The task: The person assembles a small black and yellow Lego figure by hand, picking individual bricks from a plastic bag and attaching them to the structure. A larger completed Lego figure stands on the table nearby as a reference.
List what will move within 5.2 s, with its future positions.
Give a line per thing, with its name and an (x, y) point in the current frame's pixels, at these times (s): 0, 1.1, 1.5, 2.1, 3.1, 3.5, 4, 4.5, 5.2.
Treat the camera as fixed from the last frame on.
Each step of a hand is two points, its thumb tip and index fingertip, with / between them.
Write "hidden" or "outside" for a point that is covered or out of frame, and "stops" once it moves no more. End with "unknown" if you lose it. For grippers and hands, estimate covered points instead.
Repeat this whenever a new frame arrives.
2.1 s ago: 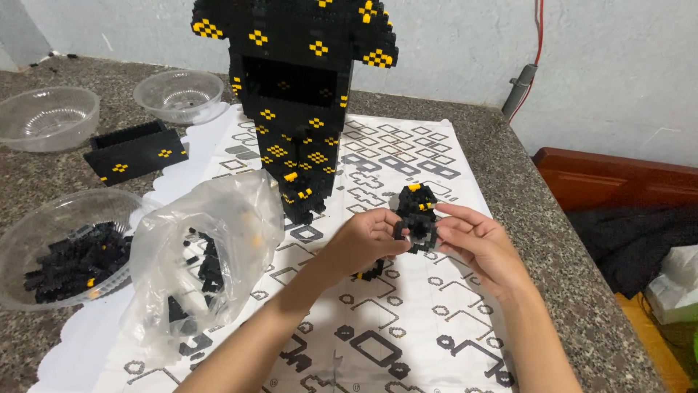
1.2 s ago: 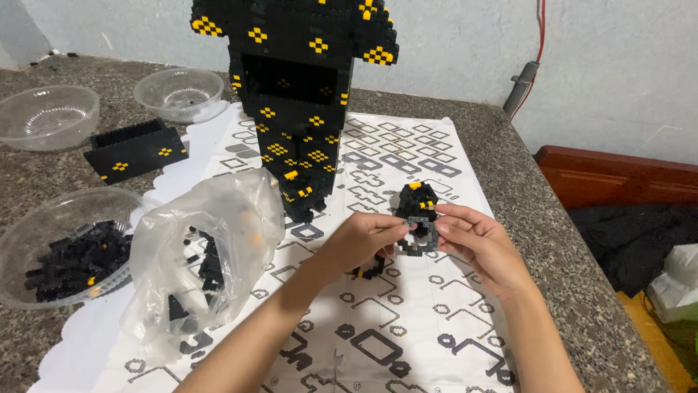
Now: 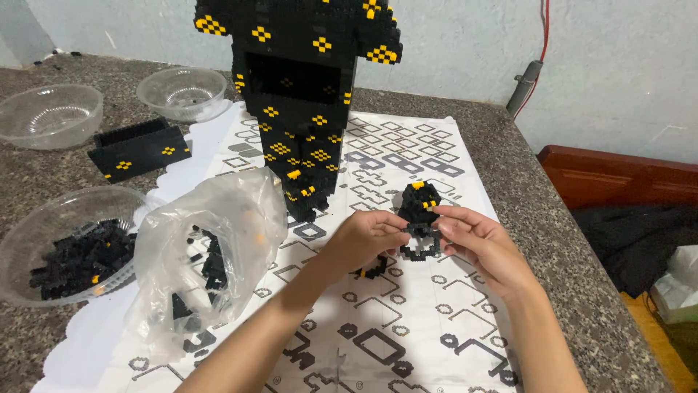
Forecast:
black brick ring: (420, 241) (400, 252) stops
clear plastic bag of bricks: (211, 260) (211, 260) (218, 242) (213, 250) (203, 246) (205, 234) (192, 250) stops
small black brick strip: hidden hidden hidden hidden hidden hidden hidden (384, 212) (374, 185)
left hand: (406, 240)/(405, 230) (294, 266)/(307, 278) (200, 257)/(202, 244) (189, 262)/(189, 254) (132, 268)/(117, 280) (127, 227)/(133, 222) (354, 261)/(367, 257) (396, 216)/(399, 208) (382, 189)/(381, 179)
right hand: (444, 229)/(435, 210) (456, 215)/(447, 205) (456, 214)/(453, 204) (458, 213)/(454, 204) (457, 217)/(450, 208) (458, 217)/(451, 207) (463, 206)/(454, 201) (468, 204)/(458, 199) (511, 191)/(487, 194)

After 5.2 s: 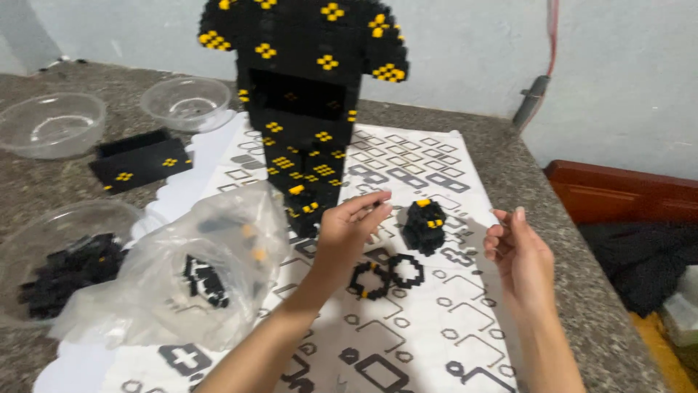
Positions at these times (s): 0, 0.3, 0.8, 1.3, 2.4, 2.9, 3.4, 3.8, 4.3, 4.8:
clear plastic bag of bricks: (191, 271) (191, 271) (206, 251) (201, 252) (196, 260) stops
small black brick strip: (378, 204) (371, 207) (381, 213) (381, 216) hidden (417, 228) (421, 235) (420, 241) stops
left hand: (386, 210)/(386, 198) (381, 212)/(387, 198) (386, 217)/(390, 207) (387, 223)/(391, 212) (390, 222)/(396, 204) (409, 234)/(412, 220) (413, 242)/(410, 230) (412, 246)/(412, 236) stops
right hand: (521, 213)/(495, 214) (394, 285)/(364, 255) (204, 271)/(195, 252) (197, 268)/(182, 258) (343, 233)/(341, 214) (438, 235)/(435, 216) (435, 237)/(431, 225) (428, 242)/(424, 231) stops

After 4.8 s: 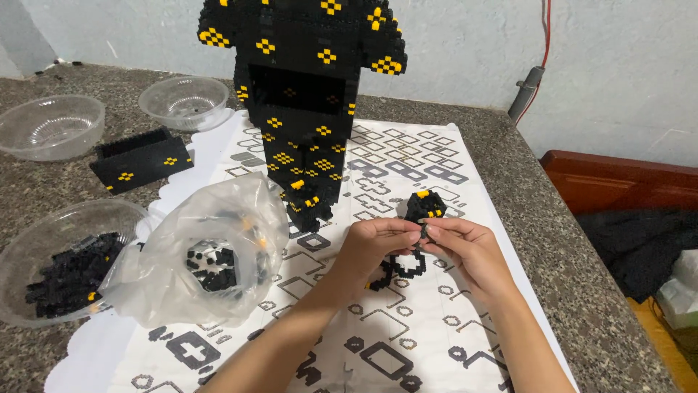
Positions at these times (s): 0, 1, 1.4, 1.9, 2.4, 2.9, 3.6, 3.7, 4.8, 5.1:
small black brick strip: (423, 231) (423, 232) (423, 230) (422, 229) (425, 230) (428, 231) (429, 230) (427, 231) (393, 295) (398, 271)
left hand: (417, 237)/(415, 231) (417, 235)/(416, 229) (419, 234)/(418, 230) (418, 233)/(416, 229) (421, 233)/(419, 228) (426, 238)/(417, 222) (425, 232)/(414, 223) (418, 220)/(419, 222) (213, 267)/(217, 262) (197, 265)/(213, 257)
right hand: (429, 230)/(425, 222) (429, 231)/(425, 222) (430, 229)/(427, 221) (427, 228)/(427, 221) (429, 227)/(430, 218) (433, 229)/(431, 220) (436, 229)/(431, 220) (438, 229)/(432, 221) (397, 299)/(382, 282) (413, 271)/(396, 256)

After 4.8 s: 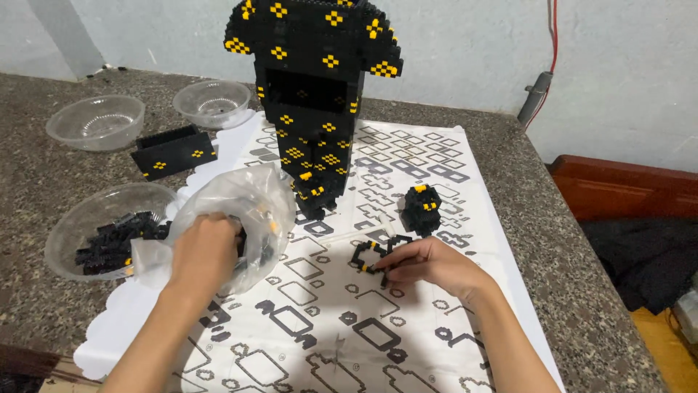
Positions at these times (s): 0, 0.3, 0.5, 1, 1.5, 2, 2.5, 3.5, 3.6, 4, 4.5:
small black brick strip: (385, 275) (392, 255) (396, 241) (412, 208) (408, 210) (406, 211) (404, 214) stops
left hand: (229, 244)/(232, 241) (215, 240)/(229, 236) (251, 215)/(266, 207) (399, 204)/(399, 191) (401, 204)/(399, 192) (398, 203)/(399, 195) (399, 207)/(397, 196) (397, 208)/(402, 199) stops
right hand: (388, 279)/(377, 264) (405, 255)/(391, 241) (413, 241)/(400, 229) (423, 214)/(418, 202) (415, 214)/(419, 201) (410, 221)/(417, 205) (408, 223)/(414, 208) (408, 225)/(412, 205) (407, 225)/(411, 204) (406, 225)/(409, 204) (404, 227)/(410, 213)

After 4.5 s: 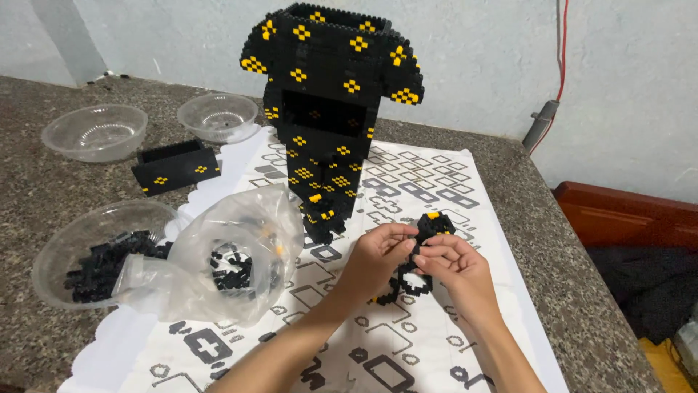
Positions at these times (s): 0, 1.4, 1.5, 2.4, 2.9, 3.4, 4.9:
small black brick strip: (416, 250) (415, 257) (416, 258) (422, 273) (422, 303) (413, 306) (430, 308)
white plastic brick tool: hidden hidden hidden hidden (392, 243) (424, 297) (427, 277)
left hand: (410, 243)/(418, 235) (412, 249)/(419, 241) (414, 249)/(422, 239) (416, 259)/(427, 260) (376, 247)/(391, 241) (415, 299)/(418, 298) (421, 279)/(425, 281)
right hand: (418, 259)/(424, 244) (418, 263)/(428, 254) (419, 263)/(428, 255) (424, 283)/(430, 271) (426, 307)/(419, 298) (424, 315)/(422, 297) (436, 306)/(429, 291)

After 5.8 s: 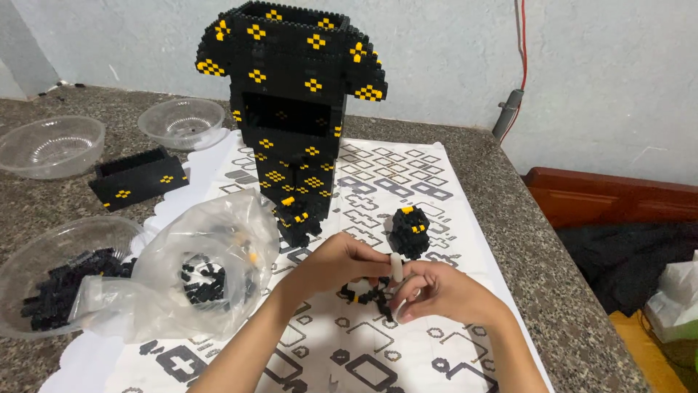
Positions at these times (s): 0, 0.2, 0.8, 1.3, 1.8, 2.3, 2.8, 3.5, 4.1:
small black brick strip: (385, 309) (384, 308) (391, 310) (391, 310) (407, 289) (443, 279) (442, 276) (460, 237) (408, 250)
white plastic brick tool: (397, 269) (395, 276) (401, 283) (407, 289) (393, 300) (391, 249) (394, 251) (405, 302) (404, 287)
left hand: (390, 269)/(393, 279) (389, 281)/(396, 281) (385, 261)/(389, 260) (400, 295)/(399, 290) (383, 301)/(384, 298) (386, 252)/(384, 252) (388, 255)/(389, 257) (400, 299)/(402, 296) (408, 257)/(406, 265)
right hand: (398, 321)/(403, 300) (392, 320)/(397, 294) (419, 281)/(416, 263) (448, 245)/(452, 246) (451, 244)/(452, 246) (444, 289)/(440, 269) (439, 295)/(440, 271) (454, 246)/(455, 235) (418, 251)/(414, 240)

